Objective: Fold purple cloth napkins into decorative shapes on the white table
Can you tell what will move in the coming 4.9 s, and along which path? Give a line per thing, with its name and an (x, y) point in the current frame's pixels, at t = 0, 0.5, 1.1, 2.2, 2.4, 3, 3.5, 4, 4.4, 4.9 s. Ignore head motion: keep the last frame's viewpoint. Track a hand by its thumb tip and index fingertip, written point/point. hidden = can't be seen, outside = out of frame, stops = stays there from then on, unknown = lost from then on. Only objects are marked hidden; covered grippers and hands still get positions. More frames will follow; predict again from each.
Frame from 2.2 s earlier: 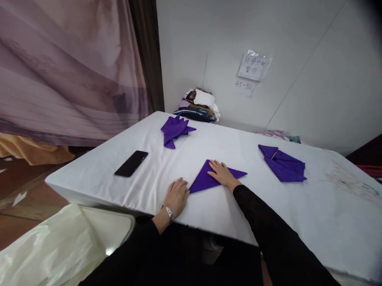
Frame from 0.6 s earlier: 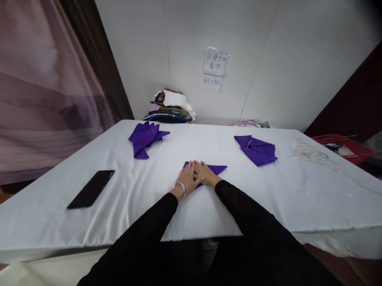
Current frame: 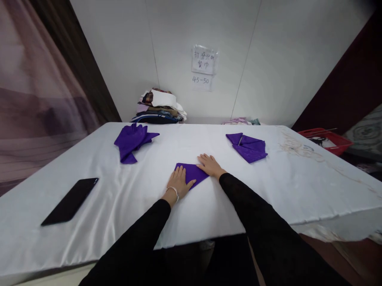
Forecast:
purple cloth napkin: (188, 176) (188, 176) (187, 179) (193, 188) (196, 186) (195, 186) (194, 176) stops
left hand: (195, 179)/(184, 168) (195, 179)/(186, 169) (183, 173)/(185, 171) (174, 187)/(180, 184) (178, 188)/(181, 185) (179, 188)/(181, 185) (183, 185)/(183, 179) (182, 186)/(182, 180) (182, 185)/(181, 179) (197, 184)/(184, 174)
right hand: (197, 165)/(197, 157) (220, 156)/(220, 154) (204, 185)/(199, 177) (202, 212)/(192, 203) (209, 196)/(202, 191) (199, 181)/(199, 169) (209, 176)/(207, 170) (208, 207)/(208, 190) (205, 214)/(204, 195) unknown

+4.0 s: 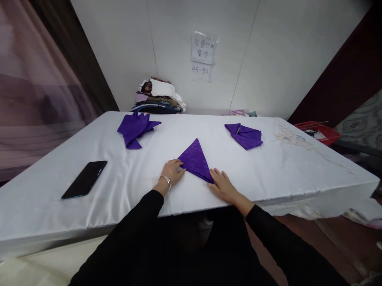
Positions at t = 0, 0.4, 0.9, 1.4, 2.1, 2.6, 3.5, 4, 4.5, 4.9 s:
left hand: (184, 169)/(184, 164) (185, 167)/(183, 163) (198, 166)/(186, 159) (198, 170)/(188, 160) (196, 172)/(186, 161) (190, 167)/(186, 158) (191, 181)/(199, 172) (191, 181)/(198, 170) (183, 168)/(184, 163) (178, 162)/(177, 157)

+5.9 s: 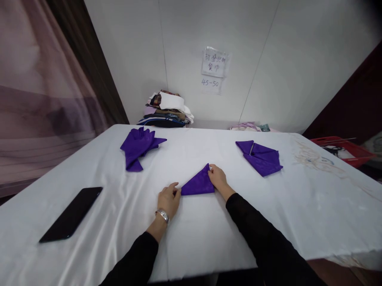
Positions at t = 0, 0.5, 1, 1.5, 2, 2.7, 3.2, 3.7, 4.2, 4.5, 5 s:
left hand: (179, 189)/(179, 184) (178, 190)/(179, 186) (177, 192)/(178, 189) (208, 185)/(205, 174) (211, 191)/(207, 176) (213, 191)/(206, 175) (199, 198)/(189, 182) (188, 200)/(174, 188) (206, 196)/(201, 184) (199, 194)/(200, 184) (186, 194)/(192, 187)
right hand: (210, 171)/(208, 166) (209, 170)/(208, 166) (208, 169)/(206, 167) (208, 170)/(207, 167) (197, 175)/(197, 167) (196, 168)/(198, 162) (198, 167)/(201, 159) (198, 166)/(201, 160) (198, 166)/(201, 160) (200, 167)/(201, 160) (206, 175)/(209, 168)

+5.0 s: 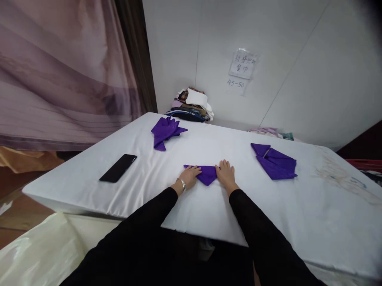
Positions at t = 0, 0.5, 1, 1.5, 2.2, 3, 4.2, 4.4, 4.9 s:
left hand: (197, 176)/(203, 172) (209, 182)/(206, 169) (209, 182)/(205, 170) (210, 186)/(205, 171) (196, 177)/(202, 173) (201, 169)/(200, 165) (207, 180)/(209, 169) (210, 181)/(209, 168) (192, 184)/(190, 170)
right hand: (216, 165)/(220, 161) (200, 167)/(203, 158) (202, 166)/(206, 161) (212, 168)/(214, 161) (215, 185)/(216, 171) (224, 179)/(223, 177) (204, 177)/(212, 169) (208, 182)/(216, 172) (210, 187)/(219, 175)

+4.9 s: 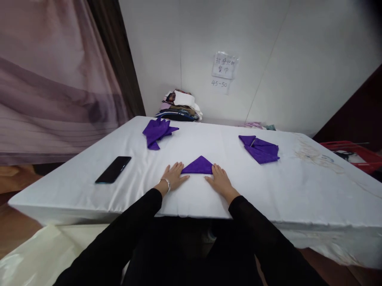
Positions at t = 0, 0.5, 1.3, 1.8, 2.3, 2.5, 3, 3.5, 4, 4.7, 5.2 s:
left hand: (189, 176)/(185, 165) (182, 171)/(184, 170) (178, 172)/(182, 171) (191, 165)/(193, 162) (209, 169)/(207, 159) unknown
right hand: (206, 176)/(212, 166) (206, 177)/(213, 166) (206, 177)/(212, 166) (206, 176)/(212, 166) (205, 175)/(211, 164) (209, 177)/(214, 165) (215, 181)/(220, 170) (199, 169)/(204, 158) (208, 176)/(213, 164) (213, 178)/(217, 167) (213, 179)/(218, 167)

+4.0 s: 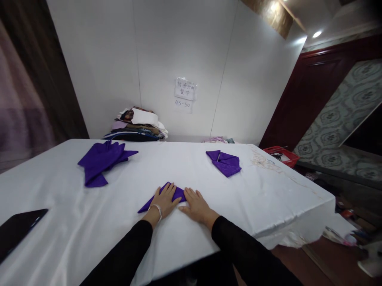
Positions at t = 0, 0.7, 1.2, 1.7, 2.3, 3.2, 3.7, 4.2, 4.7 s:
left hand: (180, 198)/(176, 187) (156, 211)/(151, 198) (189, 200)/(182, 188) unknown

